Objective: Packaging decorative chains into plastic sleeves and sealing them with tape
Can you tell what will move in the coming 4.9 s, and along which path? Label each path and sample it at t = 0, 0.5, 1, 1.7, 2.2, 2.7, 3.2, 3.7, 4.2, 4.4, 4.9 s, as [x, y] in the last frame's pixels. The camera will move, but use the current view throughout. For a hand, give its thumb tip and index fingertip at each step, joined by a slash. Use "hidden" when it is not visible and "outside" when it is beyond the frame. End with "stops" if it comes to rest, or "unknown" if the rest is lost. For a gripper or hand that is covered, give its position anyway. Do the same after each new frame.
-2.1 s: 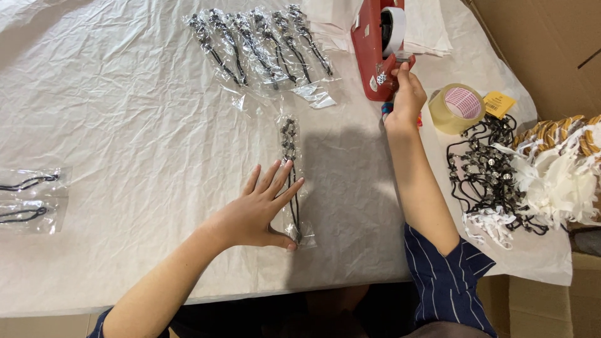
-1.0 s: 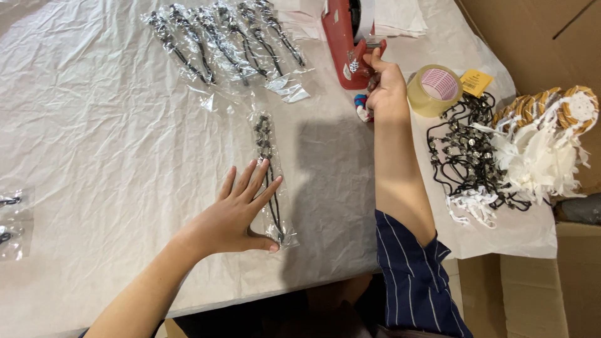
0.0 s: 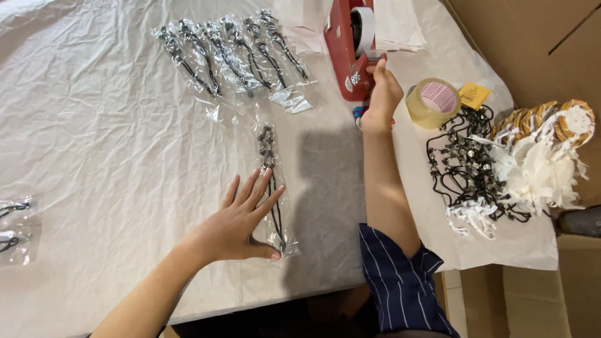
small piece of clear tape: hidden [370, 54] [373, 56] [332, 99] [289, 145] [274, 206] [285, 202] hidden hidden hidden hidden
right hand: [381, 61]/[367, 68] [382, 52]/[370, 64] [381, 58]/[368, 74] [354, 48]/[333, 55] [291, 146]/[288, 139] [290, 211]/[275, 205] [293, 209]/[283, 166] [284, 245]/[278, 174] [283, 236]/[279, 177] [283, 242]/[279, 176] [287, 257]/[278, 181]

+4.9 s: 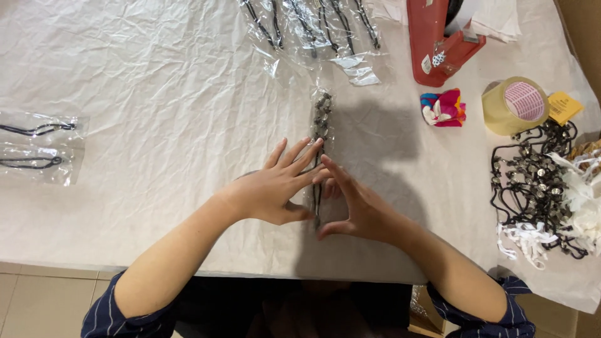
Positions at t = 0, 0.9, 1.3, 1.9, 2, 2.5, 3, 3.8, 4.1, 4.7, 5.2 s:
small piece of clear tape: hidden [331, 179] [330, 177] [336, 178] [335, 179] [333, 187] [310, 197] hidden hidden hidden hidden
left hand: [313, 219]/[329, 164] [311, 236]/[327, 165] [312, 236]/[327, 163] [314, 239]/[327, 164] [314, 239]/[328, 164] [313, 238]/[328, 165] [314, 238]/[329, 166] [316, 227]/[324, 170] stops
right hand: [319, 236]/[328, 154] [334, 188]/[338, 149] [337, 182]/[332, 179] [345, 179]/[333, 171] [347, 179]/[334, 162] [340, 189]/[333, 189] [324, 200]/[311, 197] [324, 218]/[320, 164] [323, 217]/[322, 161] [325, 199]/[318, 179] [324, 199]/[319, 185]

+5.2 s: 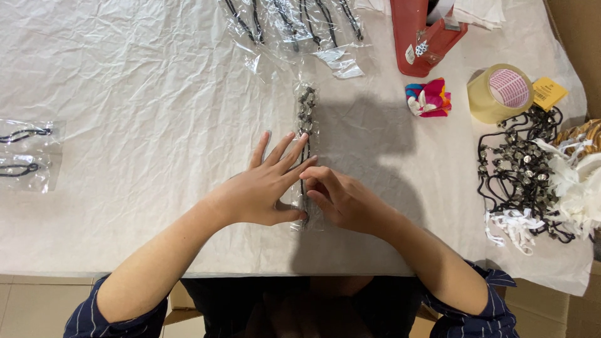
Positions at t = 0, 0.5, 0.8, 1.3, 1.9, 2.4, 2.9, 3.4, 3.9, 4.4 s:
black beaded chain in clear plastic sleeve: [305, 154] [305, 154] [305, 154] [305, 154] [305, 154] [305, 154] [305, 154] [305, 154] [298, 164] [266, 112]
left hand: [300, 219]/[315, 160] [301, 219]/[315, 161] [301, 219]/[316, 160] [302, 217]/[315, 161] [303, 216]/[314, 161] [305, 197]/[314, 160] [305, 197]/[313, 160] [303, 196]/[312, 158] [287, 199]/[305, 147] [227, 120]/[218, 85]
right hand: [309, 194]/[304, 179] [310, 194]/[303, 177] [305, 204]/[300, 176] [303, 207]/[299, 168] [326, 216]/[305, 195] [325, 210]/[317, 200] [329, 212]/[313, 202] [311, 247]/[304, 204] [341, 230]/[323, 218] [347, 100]/[347, 81]

